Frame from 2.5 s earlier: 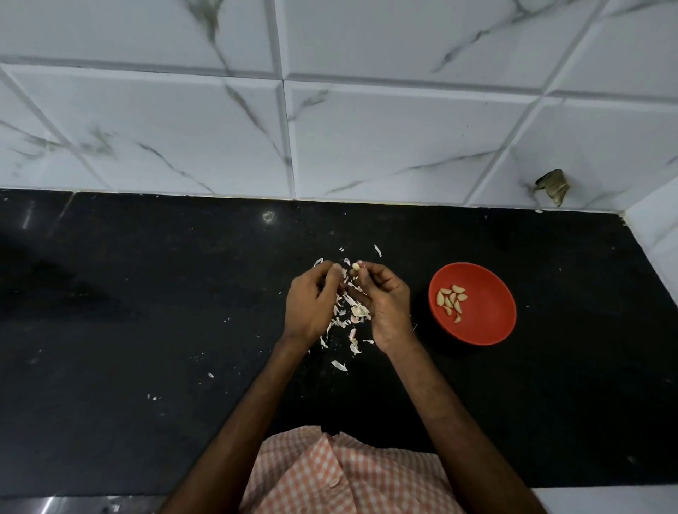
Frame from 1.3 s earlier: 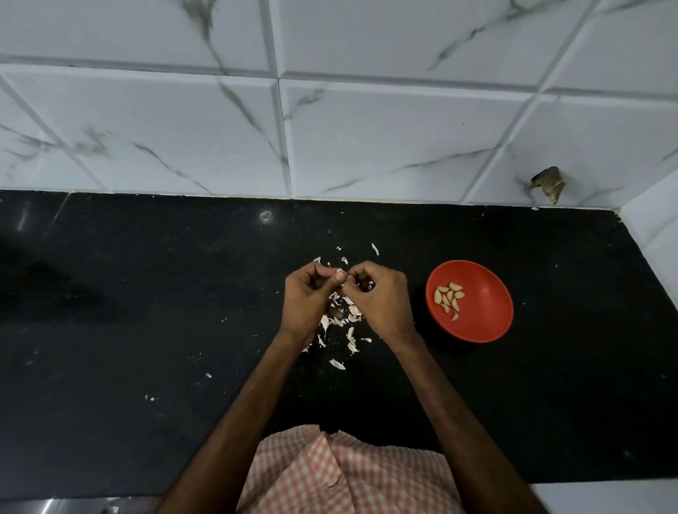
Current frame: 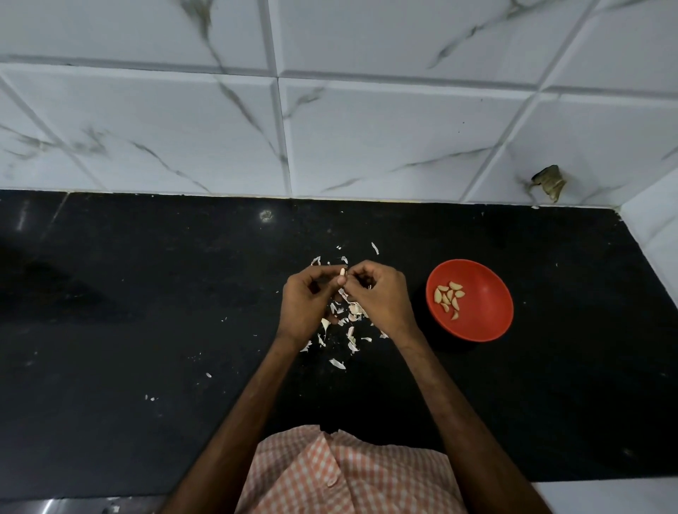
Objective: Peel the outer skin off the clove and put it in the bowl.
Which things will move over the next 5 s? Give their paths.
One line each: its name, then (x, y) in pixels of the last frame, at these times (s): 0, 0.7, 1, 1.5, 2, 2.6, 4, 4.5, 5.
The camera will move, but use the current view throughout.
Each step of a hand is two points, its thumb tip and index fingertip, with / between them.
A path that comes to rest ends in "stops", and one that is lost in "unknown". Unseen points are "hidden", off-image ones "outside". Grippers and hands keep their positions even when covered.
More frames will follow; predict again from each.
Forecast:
small garlic clove: (342, 272) (341, 283) (356, 284) (453, 293) hidden hidden hidden hidden hidden
garlic clove: hidden hidden hidden hidden hidden (335, 306) (353, 279) (355, 269) (353, 261)
left hand: (341, 279)/(345, 271) (344, 288)/(338, 286) (356, 287)/(358, 284) (424, 277)/(434, 268) (353, 328)/(358, 306) (341, 308)/(333, 312) (352, 285)/(361, 287) (352, 276)/(366, 275) (353, 270)/(365, 266)
right hand: (343, 278)/(344, 280) (358, 304)/(360, 304) (377, 283)/(363, 295) (482, 284)/(449, 274) (387, 312)/(389, 286) (379, 314)/(369, 303) (364, 279)/(360, 279) (361, 271)/(361, 267) (368, 265)/(360, 262)

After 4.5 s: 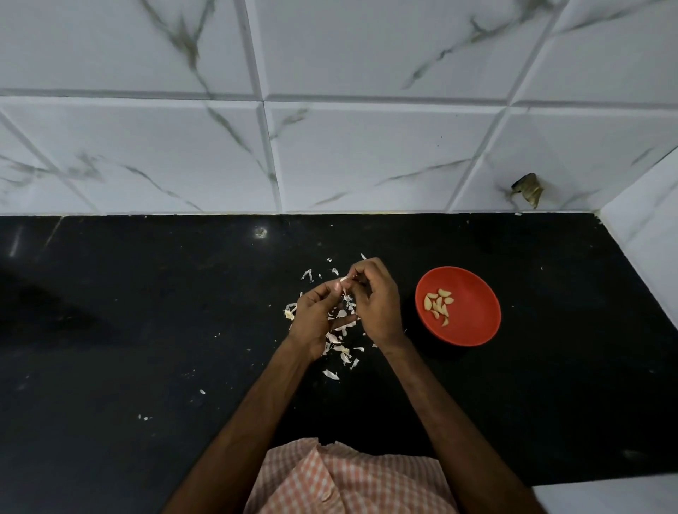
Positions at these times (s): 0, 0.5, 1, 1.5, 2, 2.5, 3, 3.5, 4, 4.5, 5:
garlic clove: (343, 280) (341, 272) (338, 273) (336, 272) (341, 277) (341, 281) (346, 268) stops
left hand: (341, 286)/(354, 285) (342, 280)/(353, 276) (337, 273)/(350, 274) (332, 275)/(342, 270) (339, 276)/(348, 285) (337, 280)/(346, 286) (345, 276)/(354, 268) (339, 273)/(344, 265) (342, 275)/(343, 269) (341, 276)/(339, 274) (344, 276)/(339, 267)
right hand: (349, 281)/(349, 277) (356, 275)/(348, 273) (351, 282)/(347, 284) (357, 270)/(349, 265) (347, 273)/(346, 271) (350, 279)/(343, 280) (360, 268)/(354, 266) (354, 267)/(356, 264) (340, 273)/(344, 269) (345, 275)/(345, 274) (345, 270)/(344, 269)

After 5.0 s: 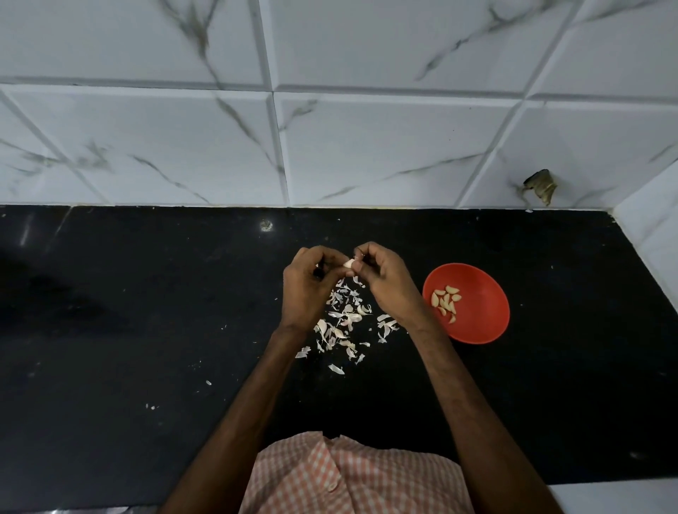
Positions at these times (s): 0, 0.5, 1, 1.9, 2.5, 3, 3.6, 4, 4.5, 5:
garlic clove: (349, 263) (346, 263) (342, 255) (347, 259) (338, 250) (348, 254) (346, 253) (344, 249) (334, 246) (335, 248)
left hand: (352, 271)/(347, 261) (347, 271)/(344, 264) (344, 264)/(344, 264) (354, 268)/(359, 273) (340, 261)/(345, 259) (342, 262)/(351, 262) (343, 262)/(352, 265) (341, 255)/(348, 245) (337, 255)/(347, 245) (335, 258)/(345, 250)
right hand: (353, 265)/(352, 264) (353, 270)/(352, 266) (359, 267)/(358, 265) (354, 261)/(354, 260) (366, 249)/(367, 239) (354, 252)/(354, 253) (348, 256)/(352, 257) (351, 251)/(350, 252) (348, 253)/(344, 259) (352, 248)/(349, 257)

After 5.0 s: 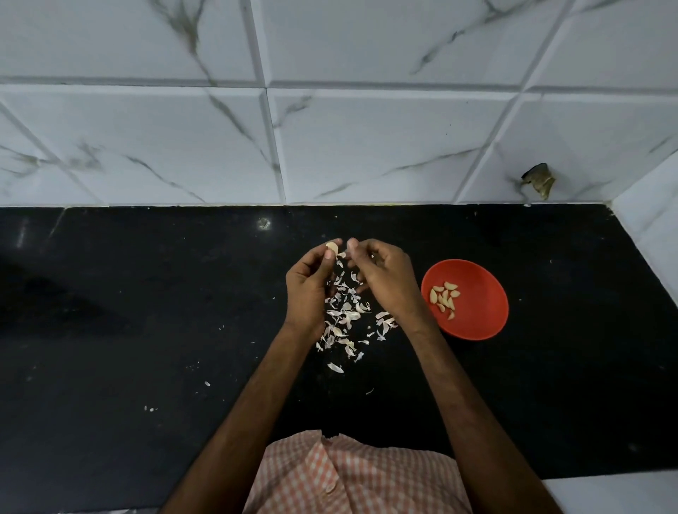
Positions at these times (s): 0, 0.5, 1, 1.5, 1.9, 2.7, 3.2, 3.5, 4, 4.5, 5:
garlic clove: (332, 247) (338, 246) (317, 248) (337, 251) (345, 258) stops
left hand: (331, 256)/(342, 248) (334, 253)/(345, 246) (314, 250)/(324, 242) (331, 256)/(335, 252) (337, 260)/(341, 262) (339, 264)/(336, 272) (334, 264)/(337, 261) (337, 262)/(339, 259) (337, 263)/(334, 267) (332, 263)/(339, 264) (336, 264)/(340, 261)
right hand: (348, 247)/(345, 256) (346, 250)/(345, 256) (340, 265)/(343, 267) (340, 256)/(343, 255) (351, 258)/(351, 258) (347, 263)/(345, 258) stops

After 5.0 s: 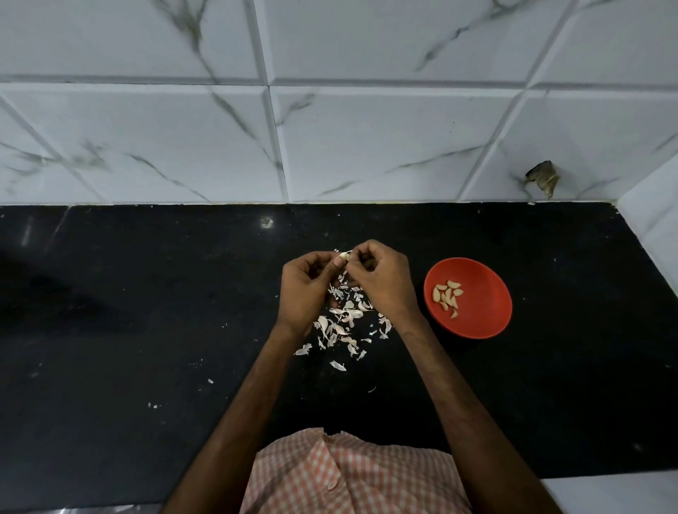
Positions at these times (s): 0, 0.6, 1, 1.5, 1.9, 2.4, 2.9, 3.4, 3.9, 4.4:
left hand: (339, 262)/(343, 259) (350, 260)/(353, 258) (343, 262)/(351, 256) (351, 259)/(350, 258) stops
right hand: (348, 259)/(350, 260) (359, 252)/(356, 253) (356, 255)/(354, 254) (352, 251)/(353, 251) (356, 249)/(351, 254) (351, 256)/(353, 249) (360, 251)/(356, 254) (364, 253)/(359, 248) (355, 255)/(347, 259) (364, 258)/(358, 252)

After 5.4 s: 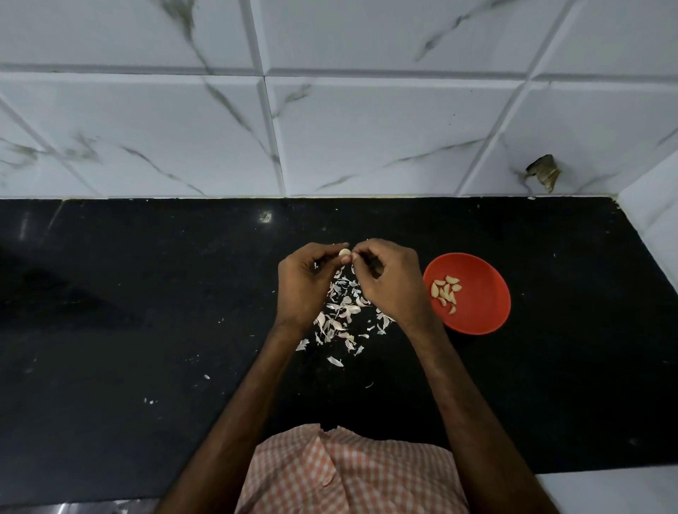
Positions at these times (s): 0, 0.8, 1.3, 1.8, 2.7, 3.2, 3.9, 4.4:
left hand: (345, 258)/(343, 247) (345, 263)/(350, 259) (340, 257)/(346, 256) (354, 261)/(353, 248) (350, 261)/(340, 255) (351, 263)/(351, 260) (348, 262)/(350, 252) (346, 264)/(347, 254)

